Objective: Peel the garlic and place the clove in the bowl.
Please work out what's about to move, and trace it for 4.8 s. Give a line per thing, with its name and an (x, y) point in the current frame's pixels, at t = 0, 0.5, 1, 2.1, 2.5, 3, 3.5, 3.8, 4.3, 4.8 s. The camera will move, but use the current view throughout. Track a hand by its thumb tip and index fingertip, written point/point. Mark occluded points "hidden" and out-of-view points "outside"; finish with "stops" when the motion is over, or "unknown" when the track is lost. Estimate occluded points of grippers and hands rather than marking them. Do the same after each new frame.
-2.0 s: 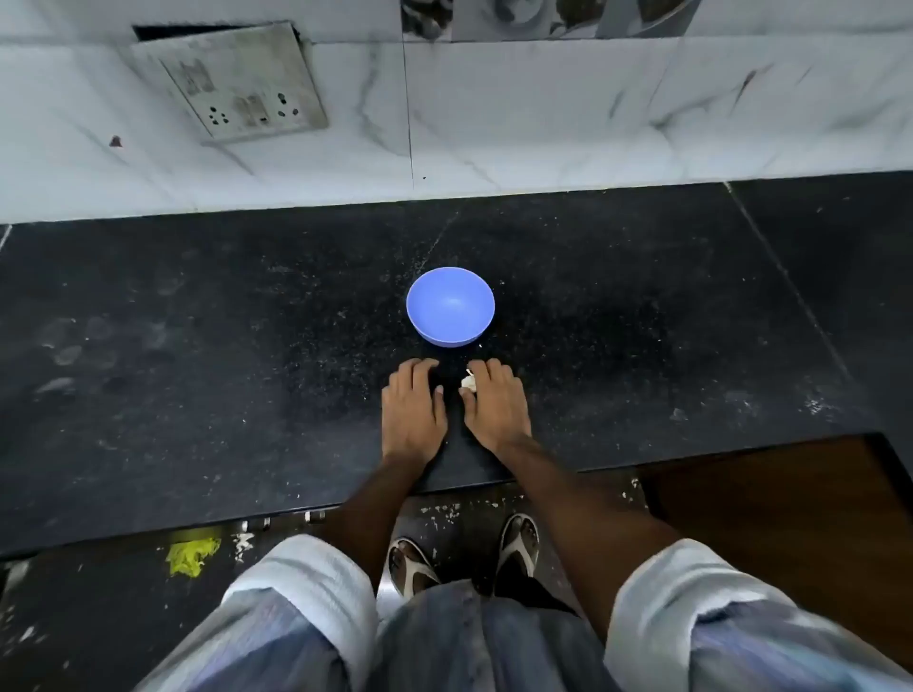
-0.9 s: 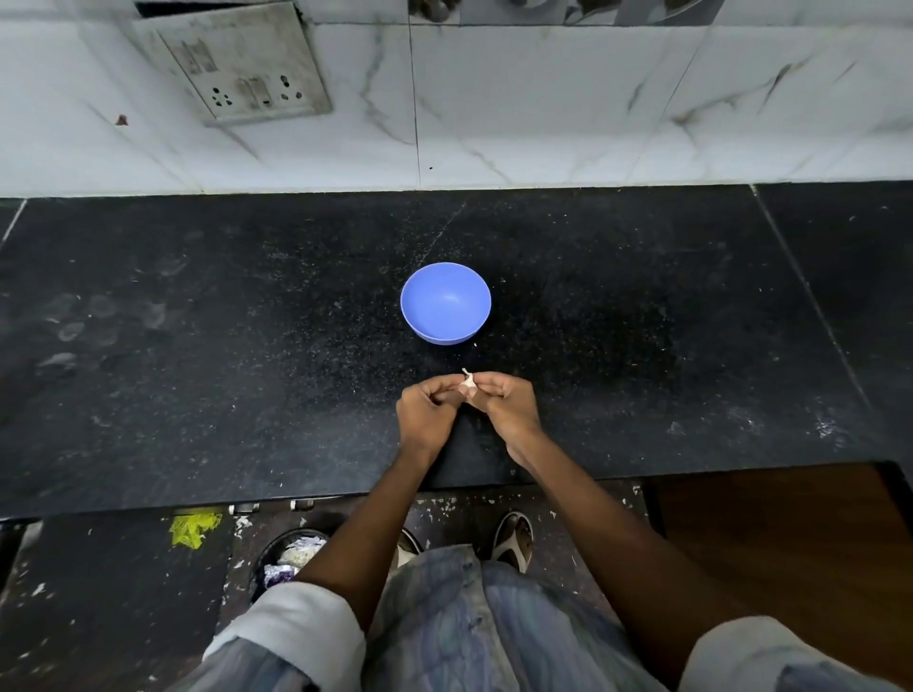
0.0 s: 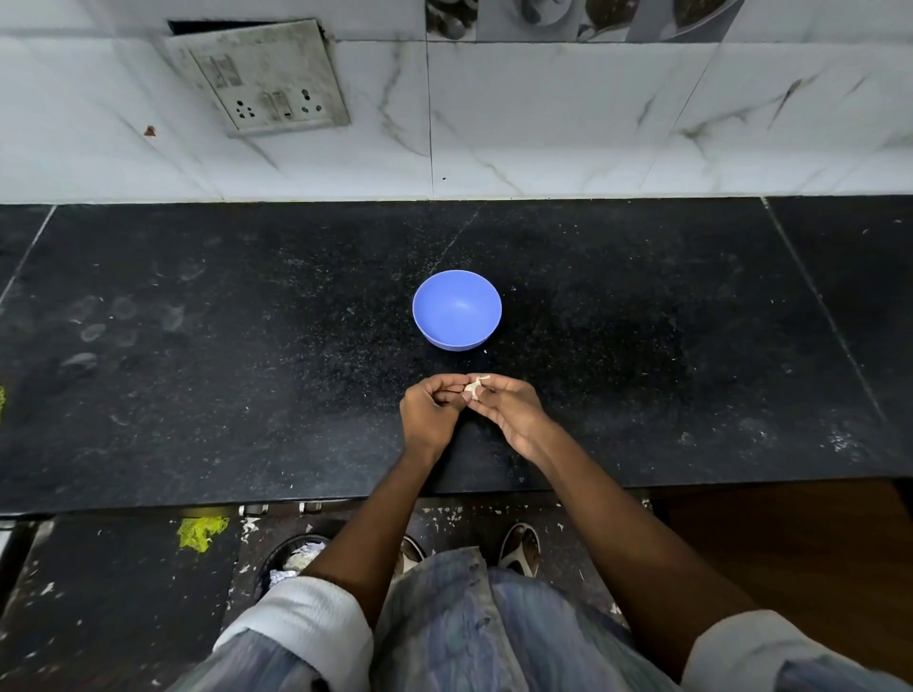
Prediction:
small white garlic bulb: (474, 388) (472, 386) (472, 388) (476, 386) (472, 387) (458, 395) (453, 396) (452, 399) stops
garlic clove with long tip: hidden hidden hidden hidden (447, 387) (407, 396) (394, 392) stops
left hand: (469, 397)/(469, 384) (474, 396)/(468, 384) (460, 395)/(469, 382) (456, 397)/(463, 383) (455, 396)/(457, 387) (416, 397)/(412, 382) (454, 404)/(449, 397) (436, 403)/(444, 394) (441, 403)/(449, 394) (441, 396)/(442, 389)
right hand: (473, 393)/(467, 382) (474, 389)/(466, 380) (468, 394)/(464, 385) (463, 401)/(462, 389) (457, 403)/(458, 394) (454, 409)/(454, 394) (453, 411)/(449, 400) (455, 406)/(452, 396) (455, 404)/(451, 397) (447, 399)/(446, 397)

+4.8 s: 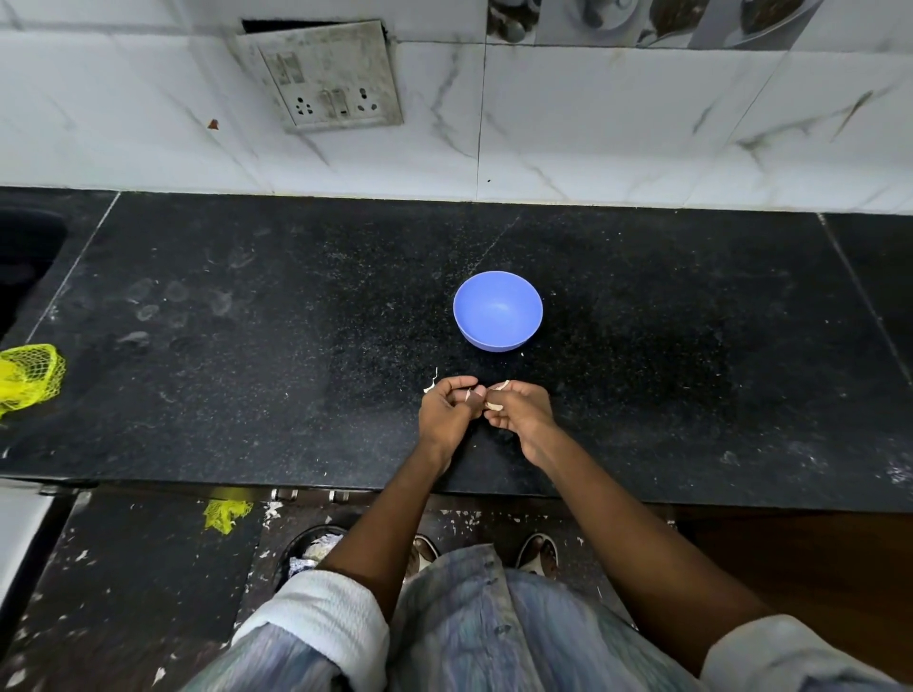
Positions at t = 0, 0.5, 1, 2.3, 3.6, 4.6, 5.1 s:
small white garlic bulb: (495, 401) (483, 404) (485, 399) (505, 388) (544, 390) (569, 374) (510, 382)
thin curved garlic clove: (468, 394) (452, 397) (456, 404) (440, 396) (440, 396) (440, 396) hidden
left hand: (477, 396)/(477, 389) (467, 403)/(473, 388) (435, 396)/(455, 388) (492, 386)/(498, 387) (543, 398)/(547, 391) (527, 392)/(542, 376) (512, 396)/(506, 384)
right hand: (482, 399)/(482, 397) (470, 395)/(473, 393) (481, 398)/(478, 393) (503, 395)/(504, 386) (529, 394)/(549, 380) (557, 377)/(566, 367) (513, 388)/(512, 378)

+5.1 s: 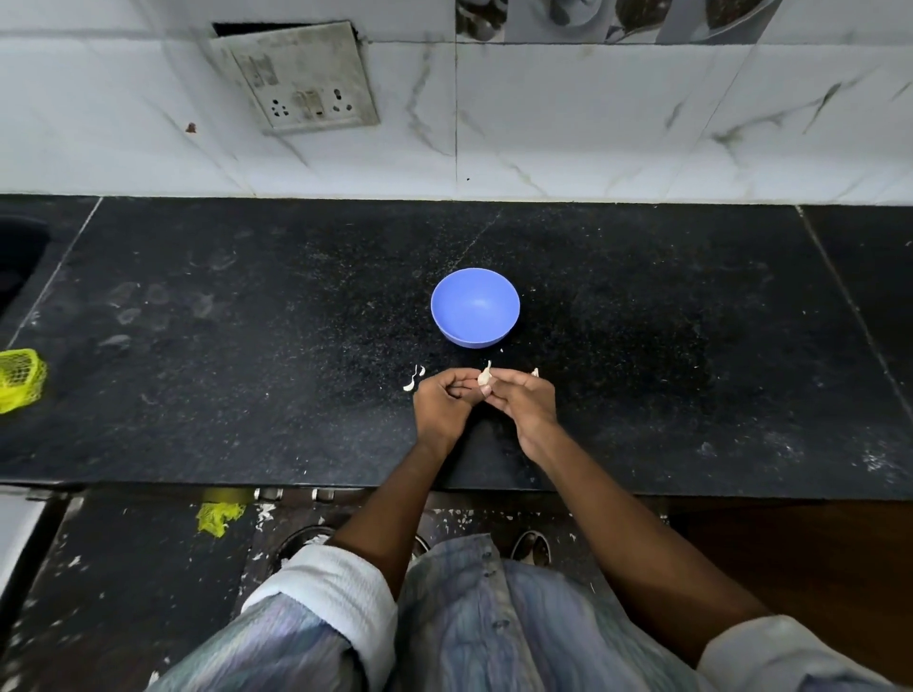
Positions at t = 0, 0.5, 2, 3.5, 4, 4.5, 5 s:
small white garlic bulb: (485, 378) (465, 386) (467, 387) (464, 394) (462, 396) (450, 400) (453, 392)
left hand: (487, 392)/(481, 381) (458, 391)/(455, 385) (466, 392)/(464, 381) (461, 398)/(464, 385) (452, 393)/(458, 385) (450, 399)/(448, 388) (448, 394)/(449, 385)
right hand: (488, 385)/(487, 374) (463, 391)/(462, 383) (463, 396)/(463, 384) (463, 401)/(464, 397) (466, 395)/(464, 390) (454, 404)/(452, 399) (458, 392)/(452, 395)

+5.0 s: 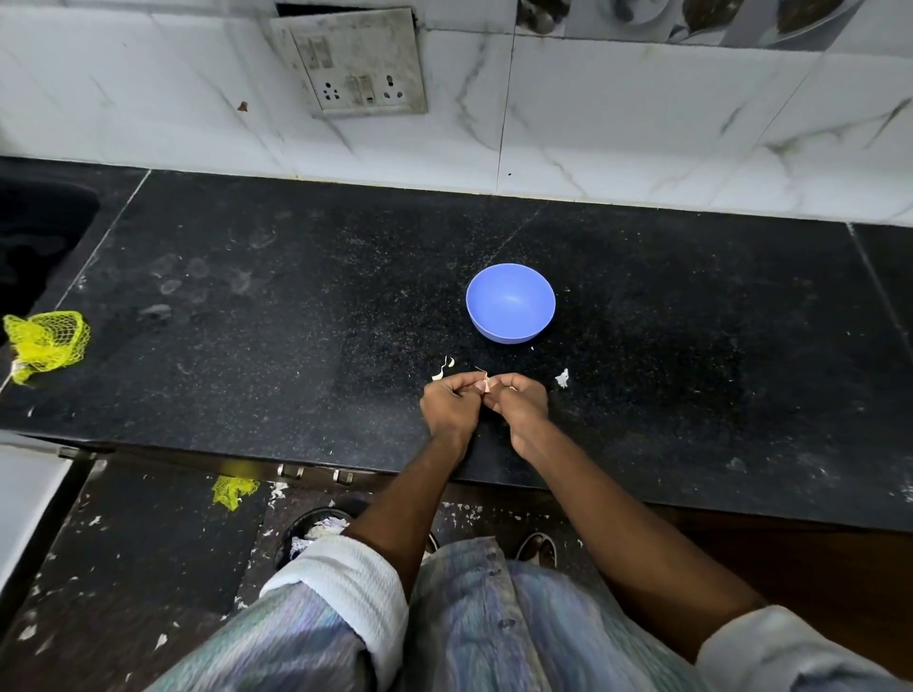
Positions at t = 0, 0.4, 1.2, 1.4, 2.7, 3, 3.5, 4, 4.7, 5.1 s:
small white garlic bulb: (485, 385) (486, 380) (491, 389) (495, 394) (508, 373) (505, 377) (505, 379) (506, 379) (513, 390) (508, 387)
left hand: (480, 387)/(482, 378) (476, 387)/(486, 376) (442, 384)/(460, 365) (437, 389)/(460, 363) (502, 381)/(502, 377) (498, 385)/(497, 381) (498, 381)/(499, 377) (509, 383)/(510, 383) (507, 388)/(508, 385) (502, 384)/(500, 382)
right hand: (489, 386)/(484, 388) (492, 384)/(486, 380) (486, 384)/(482, 376) (489, 389)/(483, 380) (504, 385)/(505, 373) (500, 390)/(502, 379) (503, 382)/(501, 372) (495, 392)/(505, 374) (504, 403)/(512, 397) (502, 400)/(509, 392)

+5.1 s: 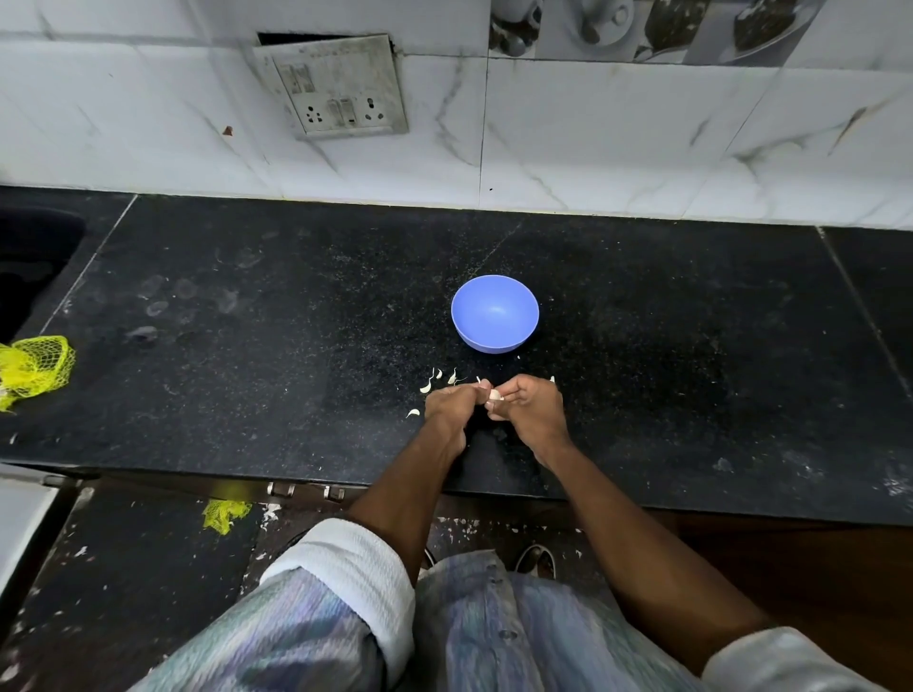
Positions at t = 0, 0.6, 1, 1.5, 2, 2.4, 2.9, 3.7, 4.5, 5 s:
left hand: (489, 393)/(487, 391) (483, 395)/(489, 384) (491, 389)/(492, 384) (489, 391)/(493, 390) (490, 391)/(492, 394) (476, 397)/(482, 391) (467, 399)/(474, 385) (469, 387)/(469, 387) (481, 396)/(479, 392) (469, 395)/(470, 390)
right hand: (489, 409)/(496, 401) (494, 394)/(492, 384) (493, 399)/(492, 382) (493, 397)/(487, 387) (490, 404)/(485, 390) (492, 396)/(486, 387) (488, 394)/(480, 387) (480, 394)/(478, 386) (480, 400)/(483, 394) (476, 407)/(478, 398)

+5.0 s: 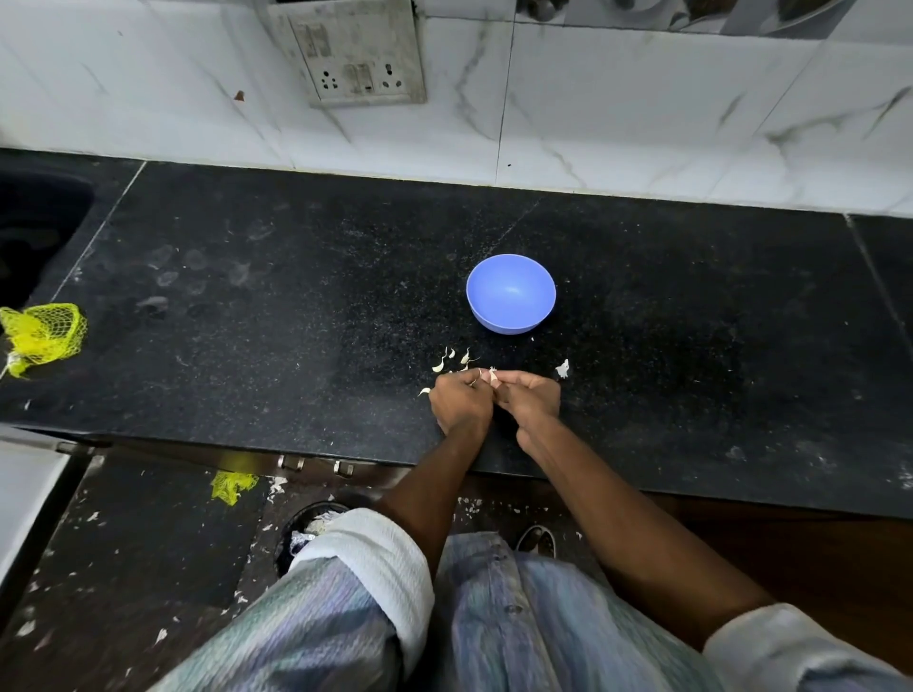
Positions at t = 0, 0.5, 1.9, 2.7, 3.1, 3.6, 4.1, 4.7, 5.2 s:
small white garlic bulb: (494, 378) (491, 381) (485, 366) (493, 367) (497, 366) (501, 357) (504, 361) (504, 370) (502, 375)
left hand: (482, 375)/(484, 370) (474, 377)/(483, 373) (483, 368)/(484, 360) (497, 374)/(490, 365) (496, 368)/(496, 362) (500, 355)/(500, 352) (503, 362)/(503, 360) (500, 366)/(510, 364) (496, 368)/(508, 364)
right hand: (490, 388)/(492, 379) (493, 386)/(495, 377) (486, 374)/(480, 365) (492, 380)/(492, 371) (495, 378)/(498, 370) (499, 365)/(496, 356) (499, 366)/(493, 365) (500, 377)/(496, 372) (502, 385)/(494, 377)

